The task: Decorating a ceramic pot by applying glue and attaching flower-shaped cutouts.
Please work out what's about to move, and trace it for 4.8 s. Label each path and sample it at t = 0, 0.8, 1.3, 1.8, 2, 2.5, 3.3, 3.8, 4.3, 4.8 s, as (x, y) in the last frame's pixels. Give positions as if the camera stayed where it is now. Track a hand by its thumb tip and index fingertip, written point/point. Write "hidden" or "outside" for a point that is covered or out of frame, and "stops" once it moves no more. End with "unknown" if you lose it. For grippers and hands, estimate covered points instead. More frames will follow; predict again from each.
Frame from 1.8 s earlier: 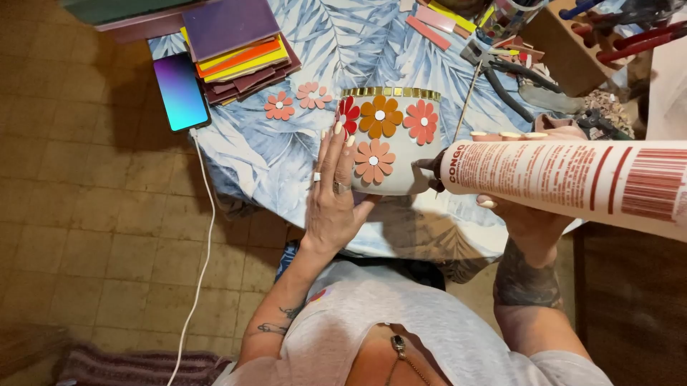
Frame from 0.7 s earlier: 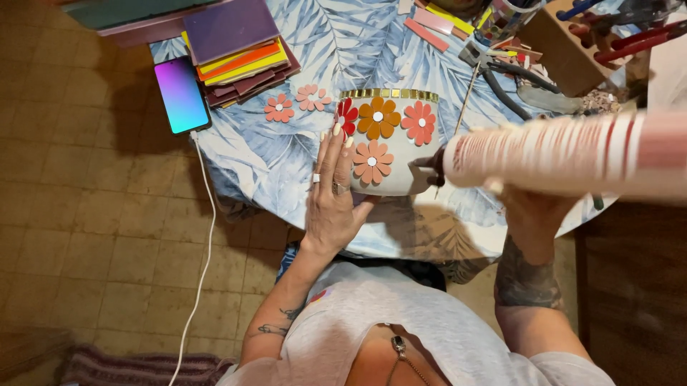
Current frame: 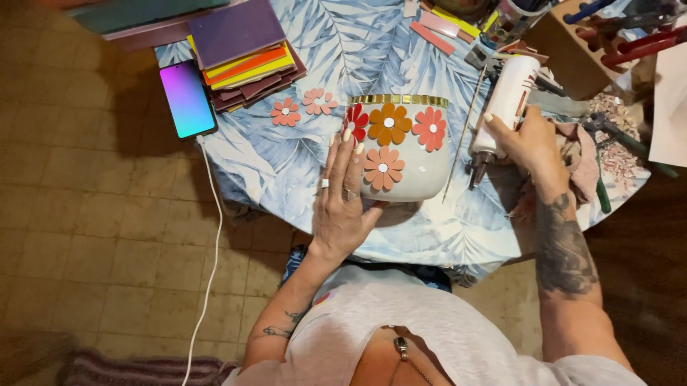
white glue bottle: (505, 109) (572, 86) stops
white ceramic pot with flowers: (397, 149) (393, 150) (394, 149) (390, 144) (383, 139) (387, 136) (389, 142) (399, 148) stops
small white round tile: (286, 112) (286, 112) (286, 112) (286, 112) hidden hidden hidden (464, 134) (435, 165) (429, 166)
left hand: (382, 197)/(356, 155) (377, 200)/(354, 152) (373, 195)/(352, 152) (369, 199)/(346, 150) (367, 179)/(346, 140) (364, 179)/(350, 138) (369, 184)/(353, 144) (371, 197)/(361, 156) (382, 191)/(368, 147) (383, 190)/(369, 146)
right hand: (490, 119)/(513, 118) (396, 49)/(392, 58) (420, 65)/(410, 79) (292, 102)/(293, 102) (290, 101)/(281, 105) (286, 109)/(283, 107) (295, 109)/(291, 103) (470, 145)/(466, 135) (444, 165)/(445, 160) (442, 196)/(436, 176)

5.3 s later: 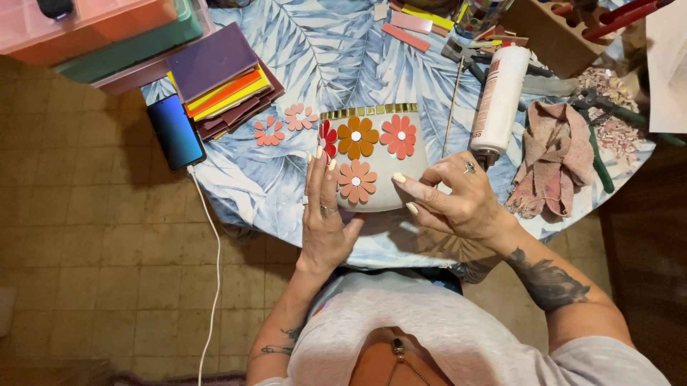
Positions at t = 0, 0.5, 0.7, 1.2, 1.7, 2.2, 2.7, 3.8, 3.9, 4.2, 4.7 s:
white glue bottle: (498, 102) (498, 102) (498, 102) (498, 102) (487, 98) (550, 86) (503, 98) (496, 110) (500, 108) (508, 110) (530, 125)
left hand: (363, 204)/(333, 167) (364, 205)/(333, 167) (365, 204)/(334, 167) (362, 206)/(333, 168) (351, 208)/(330, 173) (353, 210)/(327, 174) (353, 209)/(328, 173) (361, 207)/(331, 172) (361, 206)/(332, 171) (362, 206)/(332, 171) (350, 211)/(327, 173)
right hand: (414, 202)/(401, 182) (412, 196)/(399, 180) (412, 197)/(398, 180) (463, 166)/(461, 125) (471, 129)/(500, 126) (493, 154)/(493, 81) (434, 175)/(458, 90) (420, 177)/(426, 104) (421, 173)/(428, 110) (424, 175)/(434, 110) (445, 181)/(488, 103)

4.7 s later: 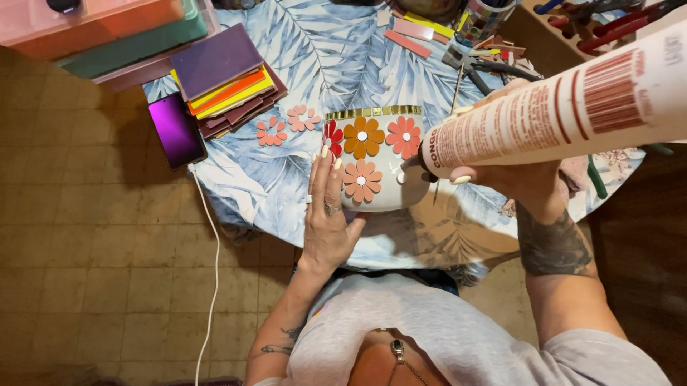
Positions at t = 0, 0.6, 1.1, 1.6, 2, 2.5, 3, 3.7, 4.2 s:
white glue bottle: (542, 120) (554, 115) (498, 110) (506, 119) stops
left hand: (353, 209)/(334, 170) (356, 209)/(337, 168) (366, 203)/(340, 165) (365, 203)/(340, 165) (364, 203)/(340, 165) (366, 202)/(340, 163) (366, 202)/(340, 163) (359, 212)/(325, 168) (356, 193)/(327, 160)
right hand: (453, 177)/(496, 102) (461, 172)/(497, 106) (477, 123)/(515, 123) (421, 188)/(416, 173) (405, 177)/(408, 170) (404, 179)/(409, 175) (410, 204)/(407, 187) (313, 72)/(305, 71) (284, 117)/(283, 119)

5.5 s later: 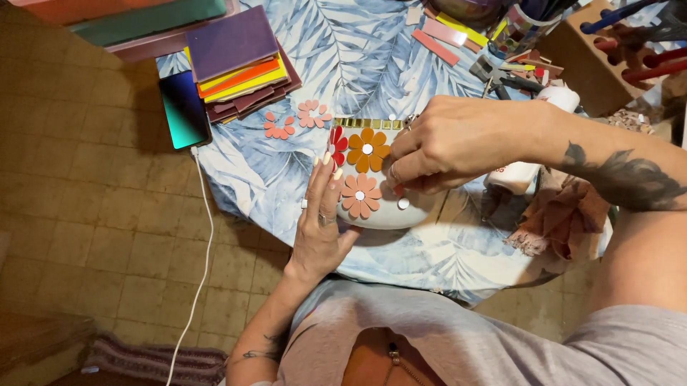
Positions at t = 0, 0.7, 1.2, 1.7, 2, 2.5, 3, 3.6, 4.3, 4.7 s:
coral petal cutout: (394, 184) (397, 187) (402, 185) (411, 185) stops
right hand: (410, 192)/(399, 183) (425, 181)/(399, 167) (440, 202)/(402, 185) (439, 209)/(414, 181) (448, 194)/(423, 176) (424, 184)/(419, 177) (422, 186)/(417, 178) (431, 244)/(408, 224) (427, 234)/(410, 210) (433, 238)/(422, 196)

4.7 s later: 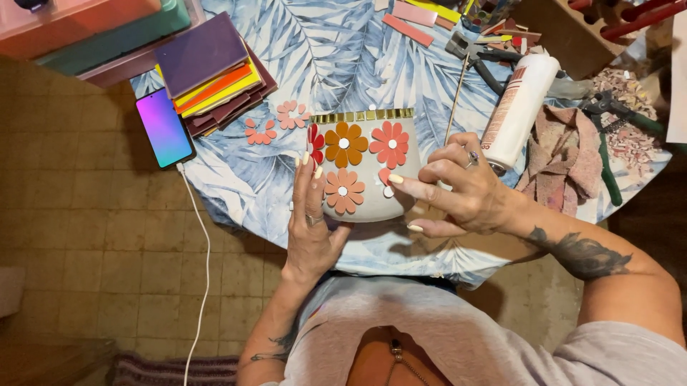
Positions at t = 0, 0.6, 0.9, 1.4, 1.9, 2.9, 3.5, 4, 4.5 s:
coral petal cutout: (269, 124) (269, 124) (269, 124) (269, 124) (269, 124) (269, 124) (265, 112) (377, 190) (362, 189)
left hand: (352, 209)/(320, 175) (351, 209)/(320, 174) (350, 210)/(320, 175) (350, 209)/(320, 173) (349, 210)/(319, 175) (341, 211)/(311, 176) (347, 205)/(312, 177) (332, 213)/(313, 178) (335, 211)/(312, 179)
right hand: (412, 227)/(396, 185) (413, 223)/(399, 183) (412, 223)/(398, 186) (407, 231)/(385, 175) (401, 229)/(385, 177) (285, 110)/(279, 107) (263, 102)/(270, 98) (382, 197)/(363, 193) (376, 194)/(383, 180)

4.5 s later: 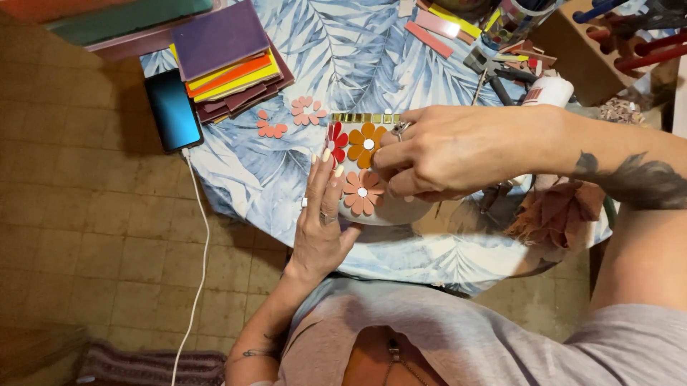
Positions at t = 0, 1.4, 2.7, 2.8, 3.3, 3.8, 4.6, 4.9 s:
white ceramic pot with flowers: (379, 172) (387, 165) (400, 156) (400, 157) (397, 160) stops
small white round tile: (410, 198) (410, 198) (420, 184) (419, 185) (416, 190) stops
coral petal cutout: (389, 193) (403, 185) (413, 175) (414, 177) (411, 182) stops
left hand: (350, 212)/(338, 178) (363, 210)/(349, 169) (407, 209)/(415, 175) (405, 211)/(416, 179) (402, 213)/(413, 186) (401, 211)/(394, 172) (396, 211)/(392, 173) (393, 212)/(392, 174)
right hand: (404, 199)/(411, 185) (396, 233)/(406, 195) (424, 193)/(439, 185) (424, 194)/(436, 187) (420, 196)/(433, 189) (405, 213)/(408, 187) stops

